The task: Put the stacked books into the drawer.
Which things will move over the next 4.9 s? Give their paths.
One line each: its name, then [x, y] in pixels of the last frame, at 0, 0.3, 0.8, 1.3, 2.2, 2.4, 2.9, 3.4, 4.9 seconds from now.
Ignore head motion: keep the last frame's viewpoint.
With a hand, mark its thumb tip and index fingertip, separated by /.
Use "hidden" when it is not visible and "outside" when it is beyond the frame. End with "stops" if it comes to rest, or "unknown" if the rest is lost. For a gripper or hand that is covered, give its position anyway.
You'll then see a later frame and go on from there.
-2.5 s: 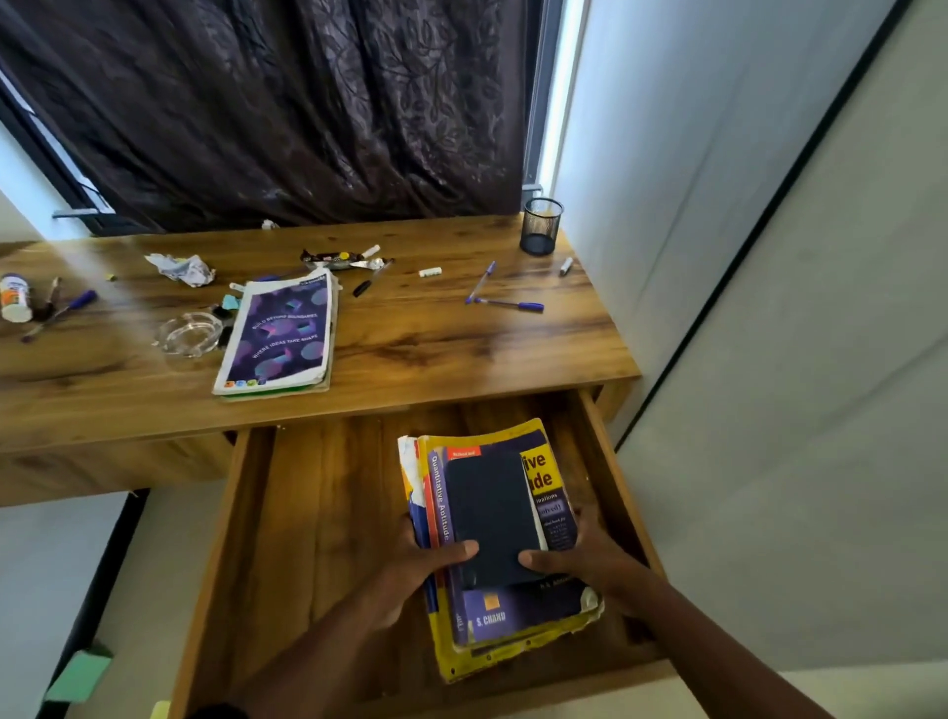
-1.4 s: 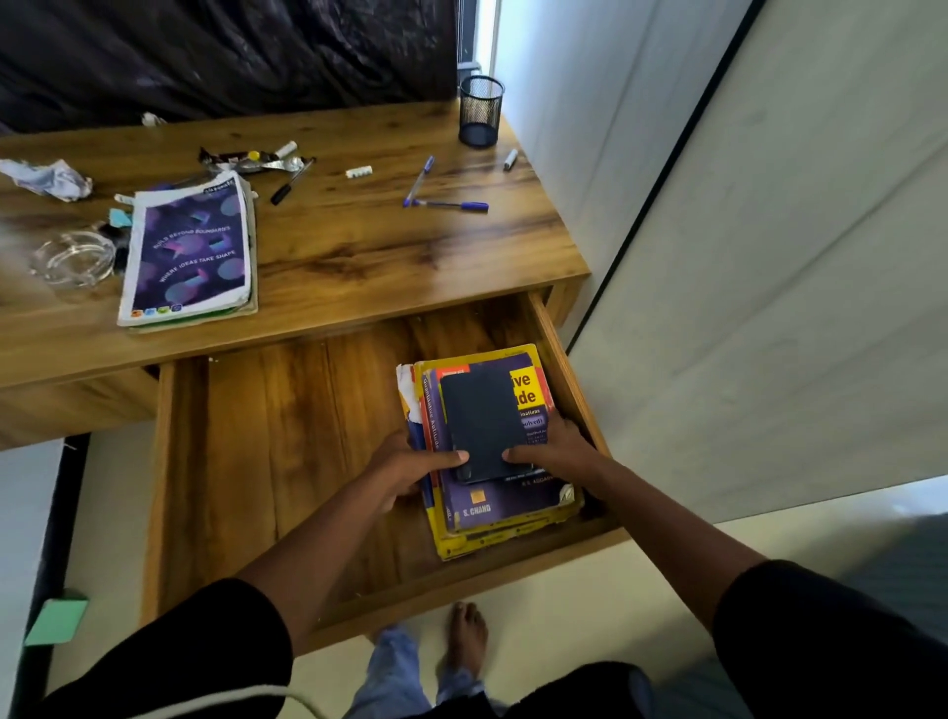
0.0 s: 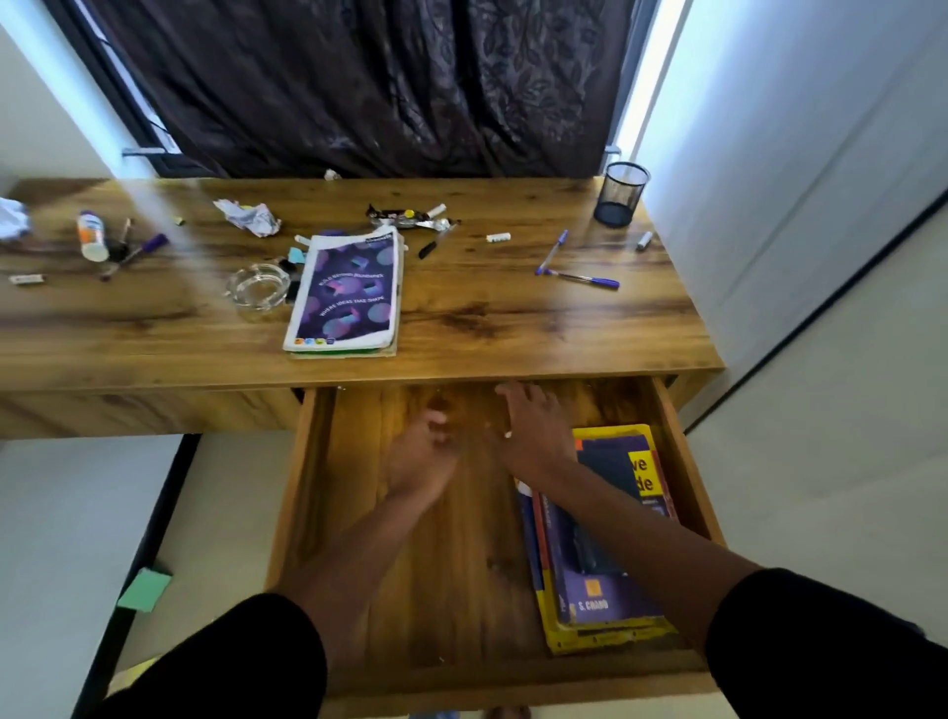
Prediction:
stack of notebooks with purple cover: [348, 293] [348, 293] [336, 284] [344, 297] [446, 538] [448, 546] [461, 534] [462, 544] [462, 544]
wooden drawer: [489, 541] [489, 541] [489, 541] [489, 541] [489, 541] [489, 541] [489, 541] [493, 532] [476, 429]
left hand: [457, 434]/[447, 417] [318, 352]/[289, 345] [308, 303]/[307, 311] [296, 340]/[293, 330] [395, 550]/[390, 515] [397, 557]/[400, 528] [466, 618]/[461, 571] [453, 714]/[466, 609] [456, 461]/[447, 350]
right hand: [486, 429]/[497, 388] [387, 382]/[387, 342] [369, 374]/[367, 340] [387, 309]/[408, 303] [473, 506]/[474, 480] [475, 507]/[477, 491] [462, 601]/[460, 571] [520, 713]/[489, 645] [488, 457]/[503, 349]

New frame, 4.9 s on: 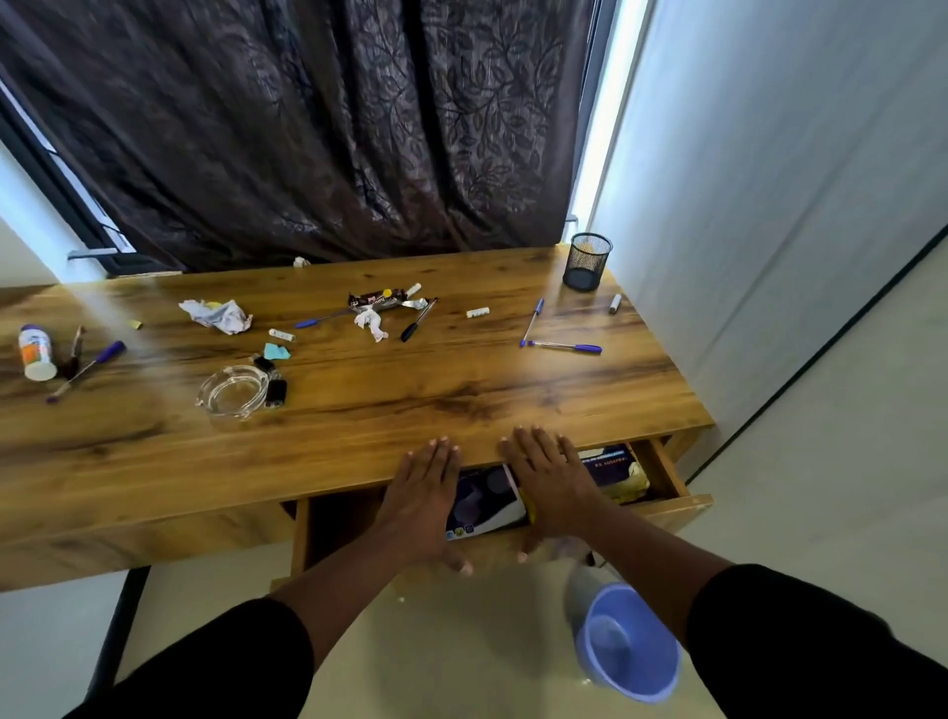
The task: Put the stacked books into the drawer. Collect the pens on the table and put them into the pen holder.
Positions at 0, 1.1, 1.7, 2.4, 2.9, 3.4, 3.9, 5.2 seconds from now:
wooden drawer: [489, 522] [491, 496] [498, 510] hidden hidden hidden hidden hidden
blue-capped pen: [567, 347] [567, 347] [567, 347] [567, 347] [567, 347] [567, 347] [549, 328] [437, 350]
blue-capped pen: [532, 322] [532, 322] [532, 322] [532, 322] [532, 322] [532, 322] [532, 322] [457, 323]
left hand: [477, 568]/[454, 444] [425, 482]/[437, 474] [423, 508]/[438, 494] [478, 465]/[457, 387] [468, 500]/[442, 434] [488, 383]/[465, 384] [457, 319]/[463, 332] [427, 315]/[450, 339]
right hand: [510, 558]/[509, 437] [507, 478]/[491, 427] [508, 473]/[497, 454] [502, 460]/[475, 404] [513, 477]/[483, 435] [552, 360]/[548, 338] [573, 341]/[561, 325] [459, 337]/[465, 335]

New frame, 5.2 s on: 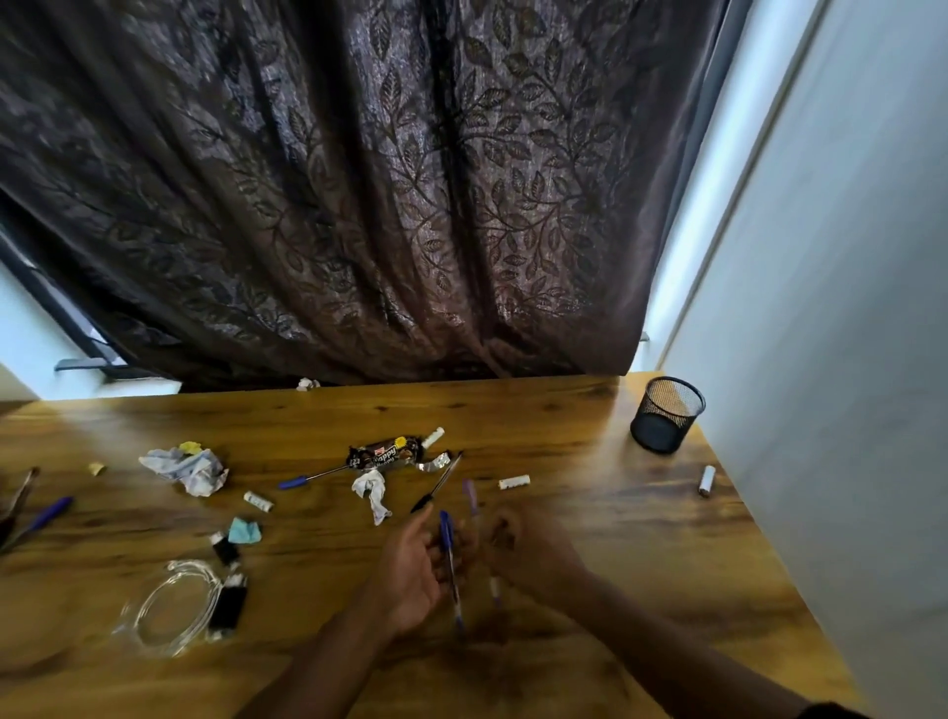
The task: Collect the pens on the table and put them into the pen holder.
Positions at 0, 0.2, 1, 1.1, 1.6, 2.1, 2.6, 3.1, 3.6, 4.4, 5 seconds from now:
blue-capped pen: [450, 563] [438, 565] [343, 595] [338, 586] [308, 587] [238, 634] [244, 584] hidden hidden hidden hidden
blue-capped pen: [480, 531] [424, 555] [346, 594] [343, 585] hidden hidden hidden hidden hidden hidden hidden
black-capped pen: [436, 486] [436, 486] [414, 497] [379, 503] [315, 583] [255, 631] [258, 583] [269, 576] [142, 576] outside hidden
blue-capped pen: [313, 477] [313, 477] [313, 477] [313, 477] [313, 477] [287, 484] [225, 437] [259, 565] hidden hidden hidden
blue-capped pen: [37, 523] [37, 523] [37, 523] [37, 523] [37, 523] [37, 523] [37, 523] [37, 523] [37, 523] [28, 539] outside
left hand: [440, 507]/[472, 534] [420, 510]/[452, 539] [319, 543]/[357, 552] [315, 538]/[354, 547] [267, 537]/[325, 539] [210, 571]/[264, 580] [199, 539]/[266, 538] [205, 536]/[270, 525] [62, 540]/[138, 520] outside outside
right hand: [482, 550]/[491, 554] [424, 576]/[432, 578] [431, 502]/[412, 481] [382, 507]/[378, 496] [304, 490]/[316, 497] [290, 482]/[296, 479] [205, 434]/[212, 430] [234, 540]/[250, 540] [143, 508]/[150, 504] outside outside

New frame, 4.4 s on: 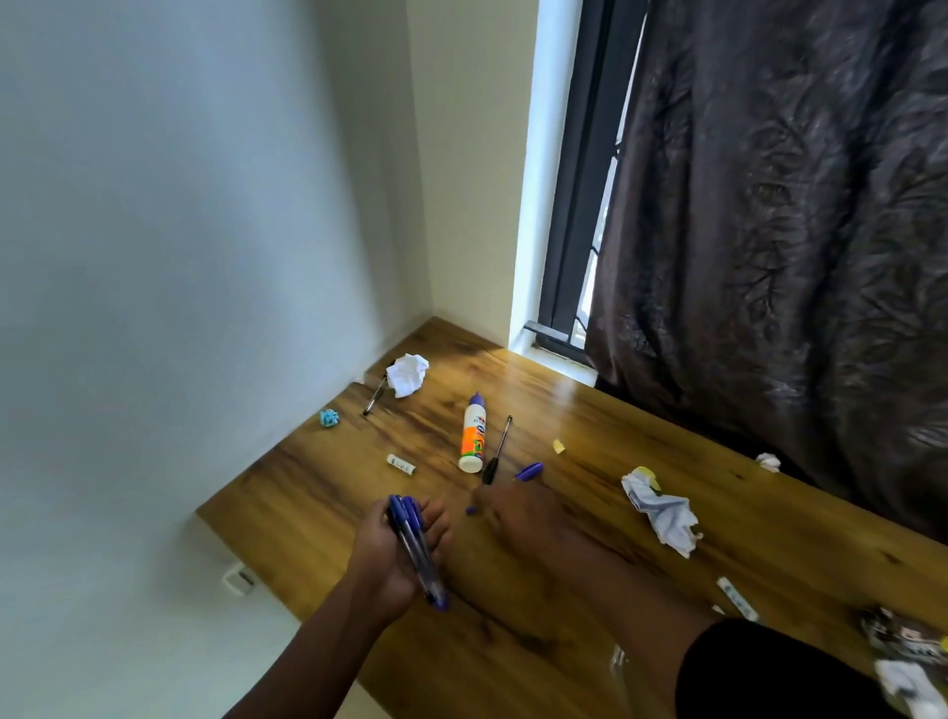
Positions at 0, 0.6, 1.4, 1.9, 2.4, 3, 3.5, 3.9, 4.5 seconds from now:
blue-capped pen: [511, 483] [454, 502] hidden hidden hidden hidden hidden hidden hidden
black-capped pen: [498, 449] [498, 449] [502, 454] [463, 461] [386, 506] [339, 532] [351, 519] [397, 478] hidden
black-capped pen: [376, 394] [376, 394] [376, 394] [376, 394] [376, 394] [386, 373] [368, 374] [391, 405] hidden
left hand: [398, 498]/[433, 506] [438, 467]/[487, 482] [395, 492]/[448, 500] [370, 466]/[424, 469] [356, 456]/[394, 459] [311, 478]/[350, 482] [323, 465]/[363, 472] [352, 425]/[399, 434] [604, 442]/[602, 458]
right hand: [488, 499]/[481, 499] [475, 539]/[467, 537] [505, 458]/[497, 447] [461, 469]/[469, 461] [391, 438]/[392, 438] [371, 400]/[369, 406] [373, 409]/[374, 400] [404, 447]/[407, 434] [626, 485]/[631, 490]

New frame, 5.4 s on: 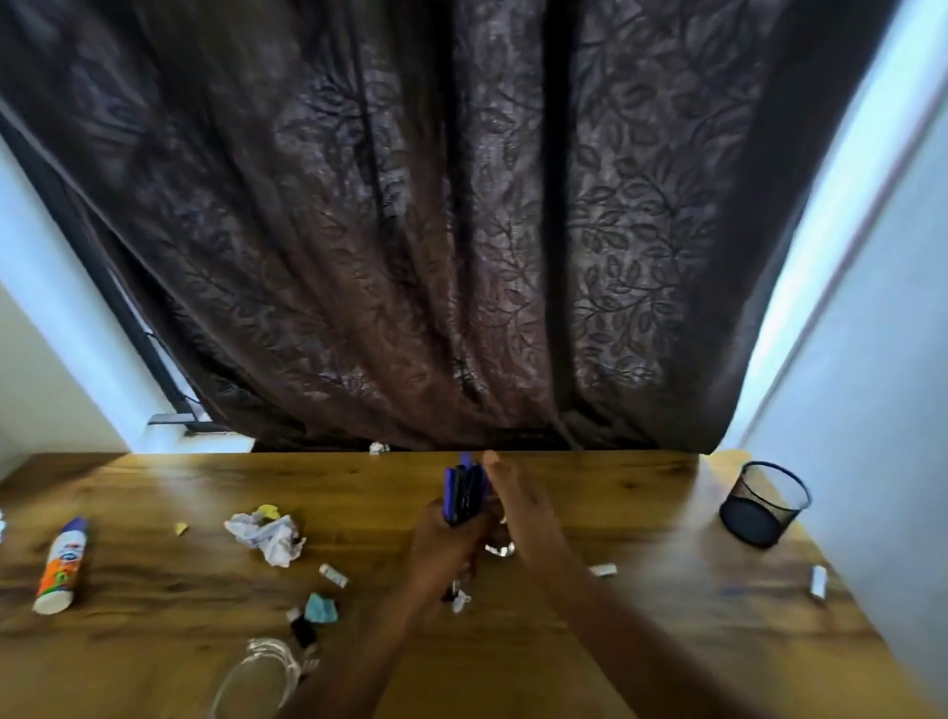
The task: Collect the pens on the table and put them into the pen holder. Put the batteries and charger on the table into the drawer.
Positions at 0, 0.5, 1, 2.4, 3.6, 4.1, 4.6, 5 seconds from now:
white battery: [603, 569] [603, 569] [603, 569] [603, 569] [603, 572] [489, 644] [418, 666] [461, 633]

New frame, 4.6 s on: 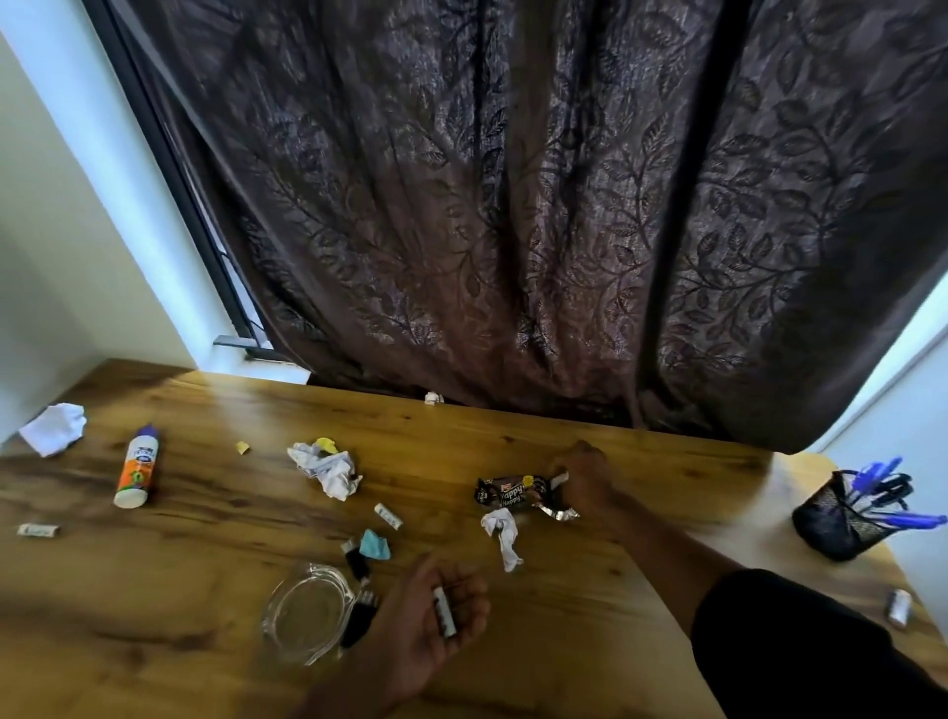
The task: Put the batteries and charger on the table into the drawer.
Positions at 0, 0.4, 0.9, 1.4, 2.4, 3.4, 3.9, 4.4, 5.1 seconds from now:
white battery: [444, 611] [490, 587] [597, 606] [638, 633] [523, 612] hidden hidden hidden hidden
white battery: [558, 479] [550, 470] [613, 607] [658, 635] hidden hidden hidden hidden hidden
white battery: [899, 608] [899, 608] [899, 608] [768, 601] [521, 588] hidden hidden hidden hidden
white battery: [388, 516] [388, 516] [388, 516] [388, 516] [388, 516] [349, 486] [99, 574] hidden hidden
white battery: [37, 529] [37, 529] [37, 529] [37, 529] [37, 529] [37, 529] [37, 529] [14, 522] [57, 578]
left hand: [442, 553]/[480, 579] [479, 528]/[517, 557] [607, 548]/[629, 566] [646, 585]/[676, 607] [533, 565]/[555, 570] [223, 526]/[264, 522] [85, 546]/[115, 537] outside/[18, 595] [38, 597]/[78, 574]
right hand: [565, 488]/[553, 476] [548, 481]/[555, 482] [648, 566]/[648, 569] [894, 618]/[878, 600] [568, 582]/[556, 576] [342, 499]/[328, 476] [100, 549]/[68, 537] [36, 545]/[8, 534] [49, 586]/[34, 561]

